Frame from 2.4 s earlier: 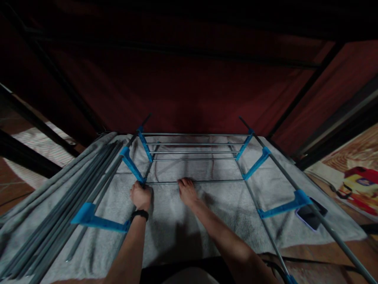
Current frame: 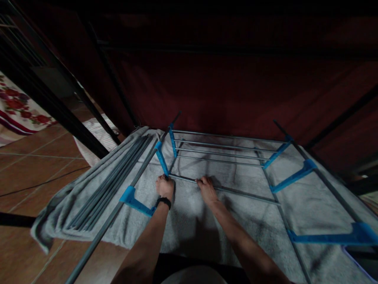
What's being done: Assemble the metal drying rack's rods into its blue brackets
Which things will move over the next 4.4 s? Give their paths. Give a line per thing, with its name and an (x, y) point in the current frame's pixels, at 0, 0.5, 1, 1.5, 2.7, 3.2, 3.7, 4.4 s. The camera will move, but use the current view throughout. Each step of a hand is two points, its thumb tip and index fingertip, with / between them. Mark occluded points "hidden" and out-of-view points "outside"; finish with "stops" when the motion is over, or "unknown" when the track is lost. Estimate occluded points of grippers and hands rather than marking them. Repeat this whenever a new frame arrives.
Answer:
metal side frame with blue brackets: (292, 179) (292, 179) (292, 179) (292, 179) (289, 176) (288, 176) (287, 176) (285, 177)
thin metal rod: (219, 188) (218, 183) (217, 182) (219, 180) (216, 181) (213, 179) stops
left hand: (168, 179)/(166, 177) (168, 179)/(167, 177) (168, 179)/(167, 177) (172, 180)/(166, 172) (241, 188)/(247, 188) (239, 188)/(249, 185) stops
right hand: (201, 186)/(195, 182) (201, 183)/(195, 179) (200, 181)/(194, 179) (199, 180)/(195, 179) (275, 201)/(274, 193) (277, 201)/(275, 191) (276, 201)/(273, 190) (272, 200)/(272, 191)

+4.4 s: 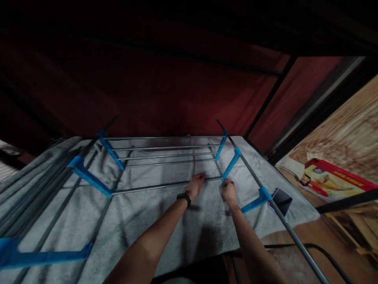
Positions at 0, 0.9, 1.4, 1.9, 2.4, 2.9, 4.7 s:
metal side frame with blue brackets: (92, 179) (99, 178) (97, 177) (104, 174) (98, 175) (98, 178) (104, 175)
thin metal rod: (172, 185) (176, 184) (174, 184) (175, 183) (177, 184) (181, 183) (177, 182)
left hand: (202, 184)/(207, 180) (116, 200)/(112, 193) (117, 200)/(114, 194) (119, 193)/(117, 192) (113, 190)/(115, 193) (115, 191)/(118, 194) (119, 195)/(120, 194)

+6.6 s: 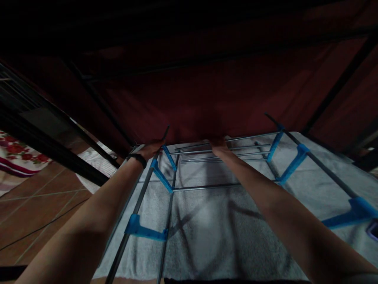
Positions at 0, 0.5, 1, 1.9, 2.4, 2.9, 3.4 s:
right hand: (212, 144)/(208, 143) (211, 140)/(207, 140) (211, 142)/(207, 141) (210, 143)/(207, 141) (224, 155)/(219, 146) (258, 203)/(251, 195) (257, 204)/(250, 195)

